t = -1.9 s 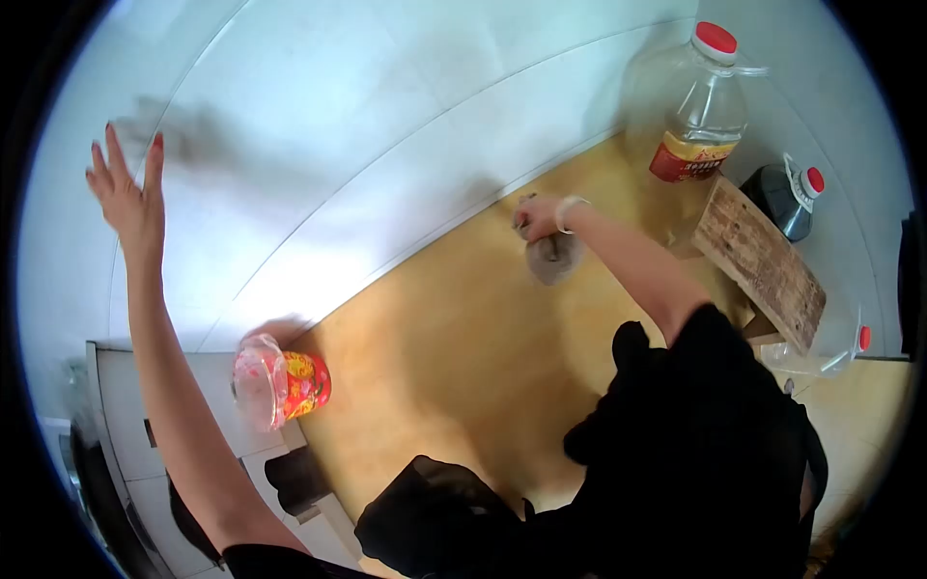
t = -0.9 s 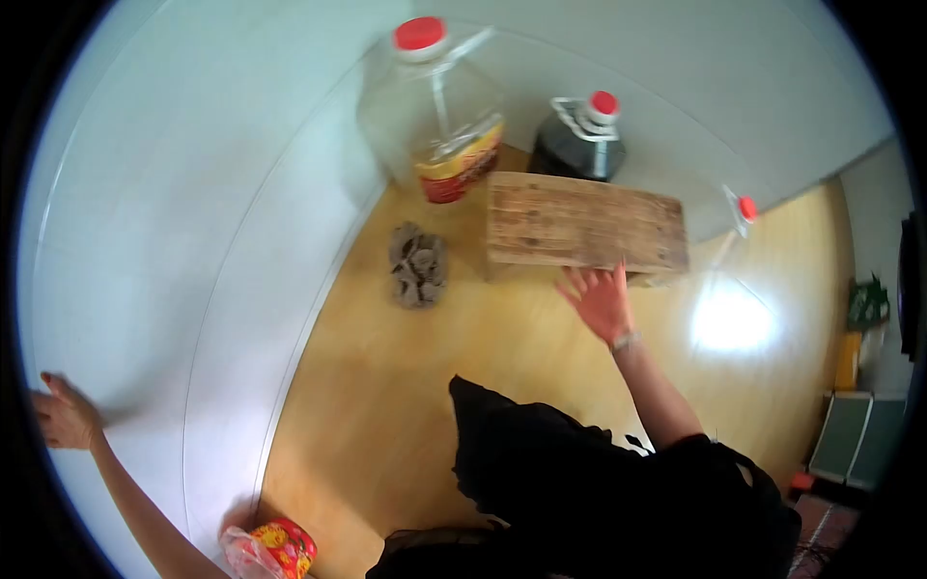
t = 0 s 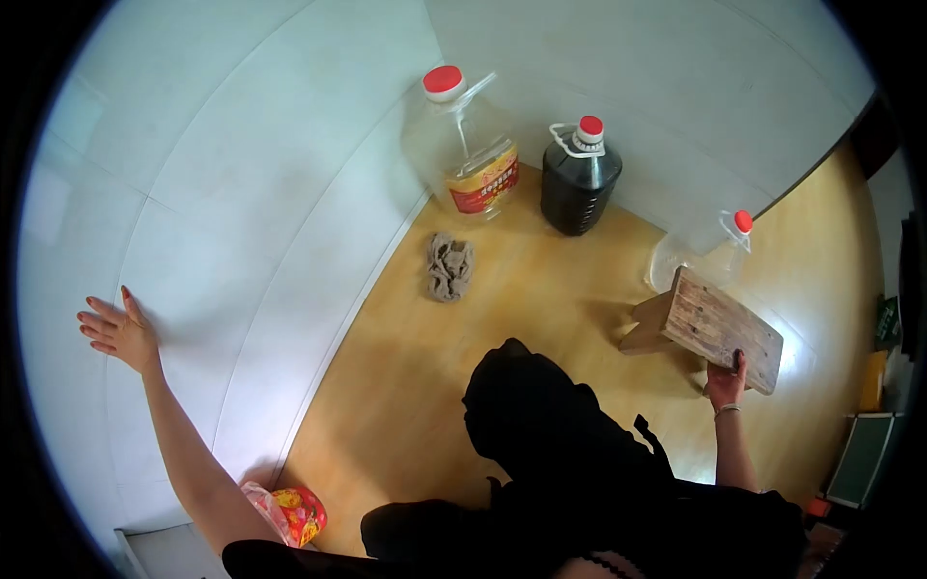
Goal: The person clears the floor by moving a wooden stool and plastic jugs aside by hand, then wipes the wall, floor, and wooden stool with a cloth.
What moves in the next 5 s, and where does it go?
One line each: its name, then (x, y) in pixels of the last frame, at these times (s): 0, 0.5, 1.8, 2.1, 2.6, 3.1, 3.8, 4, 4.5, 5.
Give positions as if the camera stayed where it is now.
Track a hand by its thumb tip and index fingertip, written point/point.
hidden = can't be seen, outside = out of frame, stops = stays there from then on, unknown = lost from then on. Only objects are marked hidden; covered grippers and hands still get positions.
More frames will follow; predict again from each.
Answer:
small wooden stool: (713, 329) (687, 324) stops
large clear jug with red and yellow label: (463, 152) (463, 152) (321, 386) (314, 425) (302, 470) (308, 444) (309, 399) stops
left hand: (129, 295)/(88, 300) (131, 292)/(89, 298) (294, 397)/(254, 348) (275, 448)/(243, 424) (247, 516)/(236, 511) (262, 503)/(244, 500) (265, 397)/(240, 383) (271, 396)/(237, 368) (154, 328)/(120, 308) (165, 318)/(127, 268)
right hand: (741, 354)/(735, 348) (627, 308)/(604, 313) (277, 330)/(286, 342) (273, 387)/(284, 387) (428, 337)/(428, 344) (472, 340)/(472, 345) (500, 306)/(496, 312) (492, 301)/(489, 305) (562, 168)/(570, 145) (616, 124)/(618, 130)

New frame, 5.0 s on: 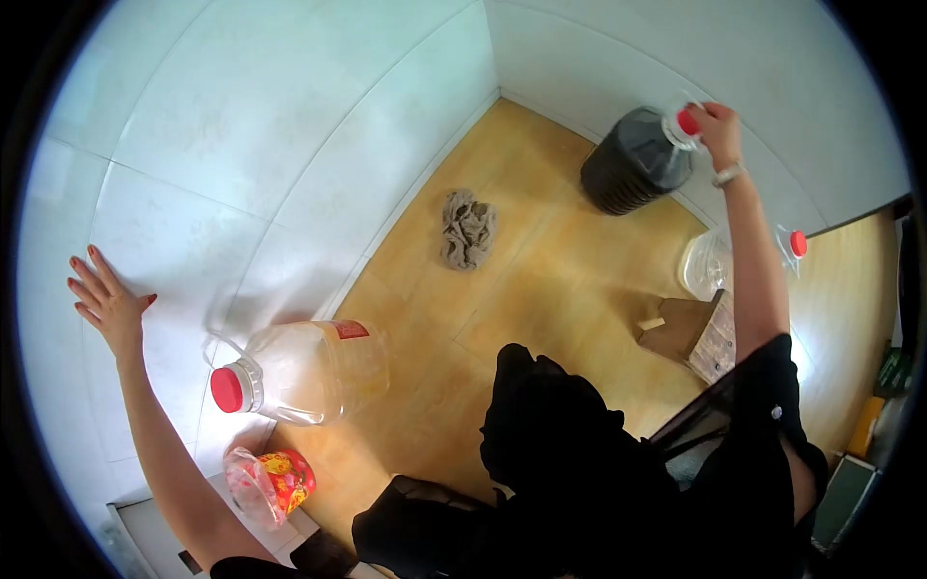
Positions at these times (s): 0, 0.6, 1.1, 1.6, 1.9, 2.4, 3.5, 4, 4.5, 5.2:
gray-brown cleaning cloth: (466, 229) (466, 229) (463, 219) (612, 167) (632, 180) (473, 190) (515, 237) (573, 228) outside (561, 133)
jug of dark liquid with red cap: (639, 159) (678, 231) (694, 218) stops
left hand: (141, 292)/(93, 247) (139, 287)/(93, 246) (153, 141)/(137, 105) (125, 180)/(116, 148) (125, 195)/(114, 165) (113, 191)/(98, 165) (135, 163)/(107, 130) (128, 163)/(105, 127) (131, 156)/(114, 127) (147, 132)/(131, 100)
right hand: (690, 105)/(688, 112) (713, 181)/(712, 173) (452, 246)/(456, 214) (588, 183)/(614, 167) (597, 159)/(628, 168) (474, 209)/(467, 191) (527, 213)/(534, 190) (576, 200)/(587, 186) outside (552, 147)/(563, 134)

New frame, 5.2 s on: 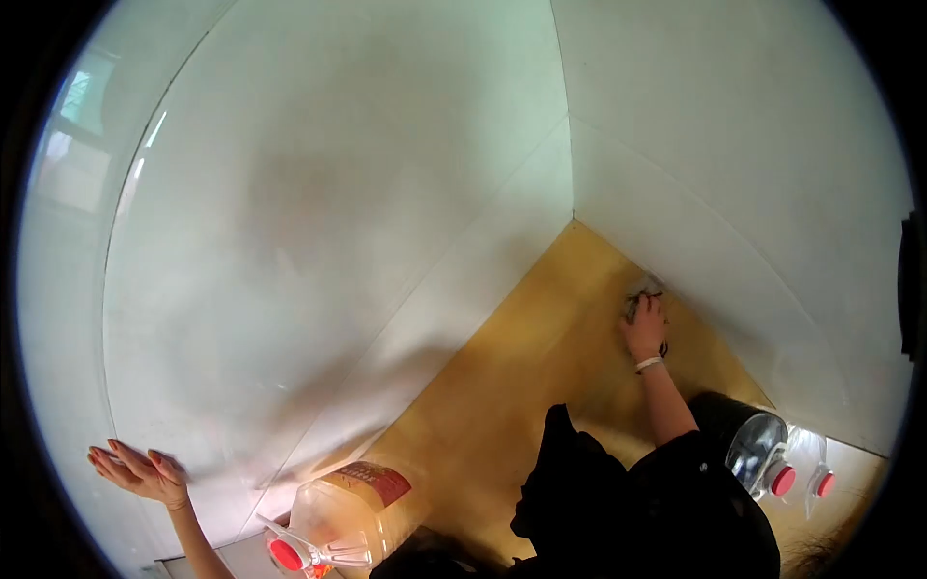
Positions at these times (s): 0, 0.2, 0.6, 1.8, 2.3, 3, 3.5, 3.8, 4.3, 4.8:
gray-brown cleaning cloth: (645, 301) (616, 328) (616, 328) (616, 328) (616, 328) (616, 328) (616, 328) (619, 309) (630, 290) (592, 260)
right hand: (630, 312)/(645, 294) (601, 240)/(602, 206) (599, 130)/(586, 89) (586, 76)/(564, 122) (583, 73)/(562, 116) (582, 70)/(561, 109) (588, 92)/(568, 131) (604, 302)/(614, 279) (631, 295)/(642, 286) (577, 249)/(583, 248)

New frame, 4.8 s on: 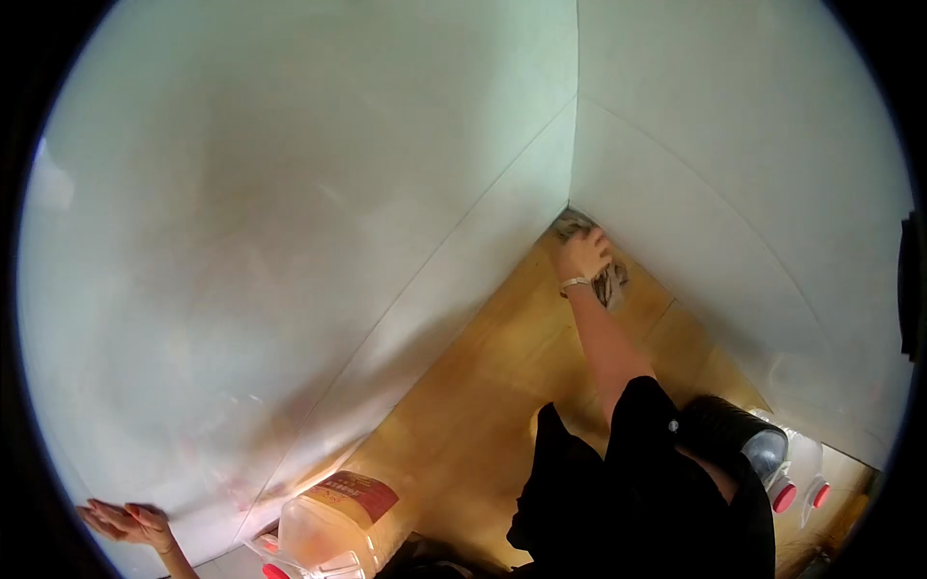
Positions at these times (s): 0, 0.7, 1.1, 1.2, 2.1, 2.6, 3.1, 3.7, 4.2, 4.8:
gray-brown cleaning cloth: (594, 258) (572, 262) (596, 256) (600, 270) (571, 310) (582, 273) (585, 272) (524, 350) (514, 350) (536, 377)
right hand: (575, 243)/(582, 242) (570, 263)/(577, 254) (561, 243)/(564, 235) (549, 275)/(548, 266) (523, 328)/(514, 318) (567, 236)/(566, 222) (563, 235)/(566, 226) (477, 371)/(471, 346) (449, 389)/(448, 383) (488, 397)/(485, 375)

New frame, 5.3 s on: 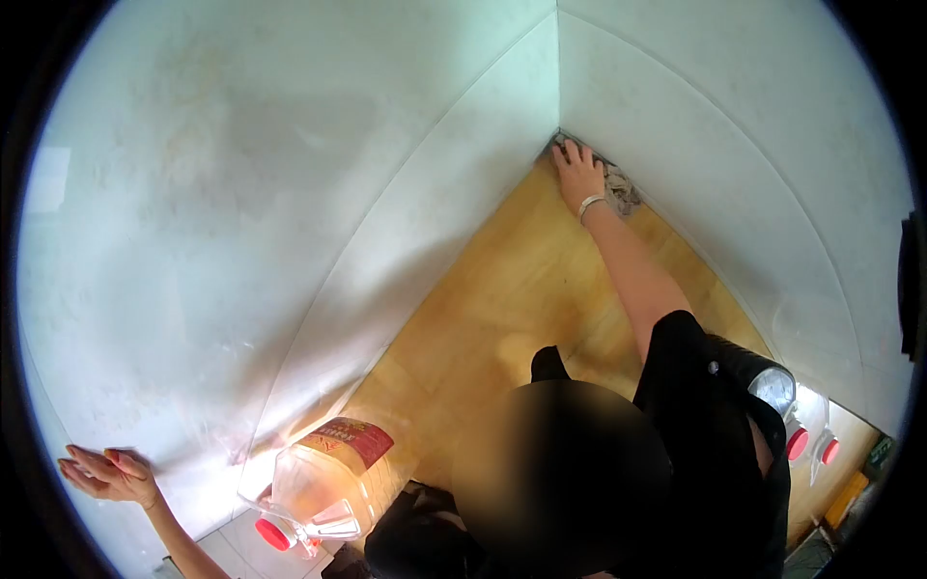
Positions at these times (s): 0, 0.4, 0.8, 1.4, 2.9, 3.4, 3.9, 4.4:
gray-brown cleaning cloth: (608, 181) (624, 195) (659, 256) (589, 206) (627, 279) (618, 288) stops
right hand: (568, 176)/(567, 159) (587, 195)/(587, 186) (625, 225)/(632, 218) (546, 220)/(537, 203) (668, 254)/(682, 255) (657, 255)/(670, 244) (667, 267)/(677, 255) (660, 266)/(665, 254)

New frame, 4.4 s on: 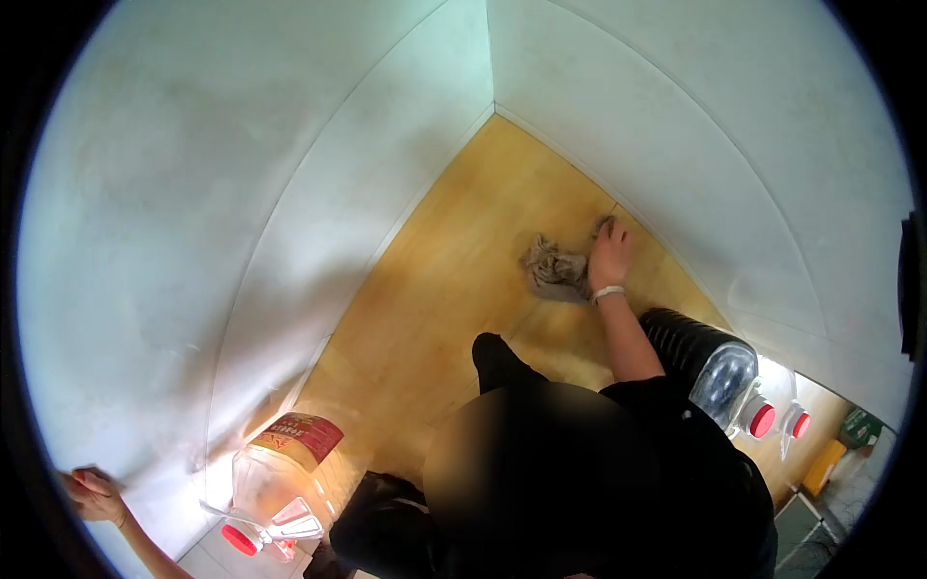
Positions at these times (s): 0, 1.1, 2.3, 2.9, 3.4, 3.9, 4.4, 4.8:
gray-brown cleaning cloth: (562, 269) (541, 278) (490, 142) (374, 332) (371, 306) (484, 184) (401, 363) (437, 259)
right hand: (605, 239)/(609, 227) (532, 306)/(561, 270) (476, 154)/(494, 128) (372, 334)/(361, 319) (353, 298)/(357, 264) (479, 173)/(483, 150) (405, 371)/(385, 364) (450, 272)/(434, 253)

